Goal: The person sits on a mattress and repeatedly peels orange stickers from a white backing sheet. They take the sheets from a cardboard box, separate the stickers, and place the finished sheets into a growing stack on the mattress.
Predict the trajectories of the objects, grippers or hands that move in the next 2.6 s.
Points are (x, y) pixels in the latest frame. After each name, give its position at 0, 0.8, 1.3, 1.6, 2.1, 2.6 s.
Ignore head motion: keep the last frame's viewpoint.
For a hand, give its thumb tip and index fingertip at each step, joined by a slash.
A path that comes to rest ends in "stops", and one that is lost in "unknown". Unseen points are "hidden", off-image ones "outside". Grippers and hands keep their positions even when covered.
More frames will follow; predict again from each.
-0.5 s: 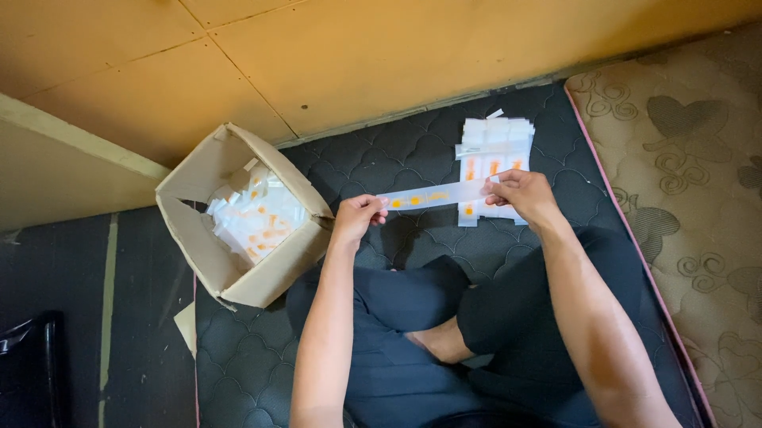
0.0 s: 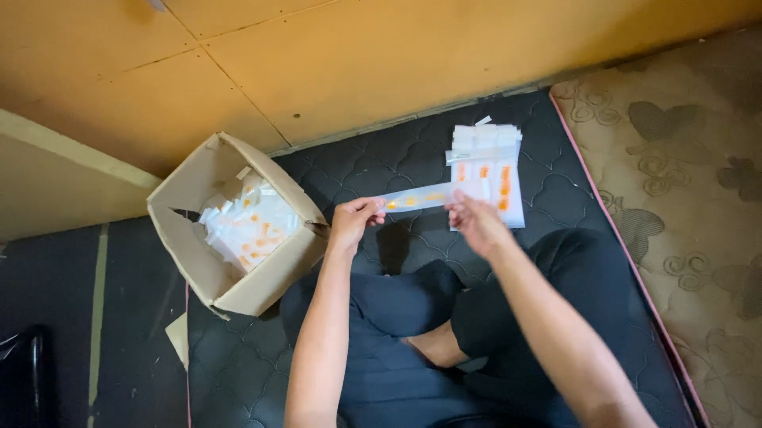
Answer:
translucent white strip with orange print: (429, 196) (423, 191) (432, 186) (436, 187) (441, 185) (442, 173)
left hand: (380, 204)/(384, 198) (380, 203)/(383, 197) (384, 203)/(386, 197) (405, 223)/(407, 216) (449, 241)/(442, 227) (455, 221)/(452, 216)
right hand: (457, 189)/(453, 200) (449, 176)/(454, 189) (452, 189)/(455, 187) (459, 182)/(457, 177) (448, 184)/(448, 173) (452, 170)/(451, 164)

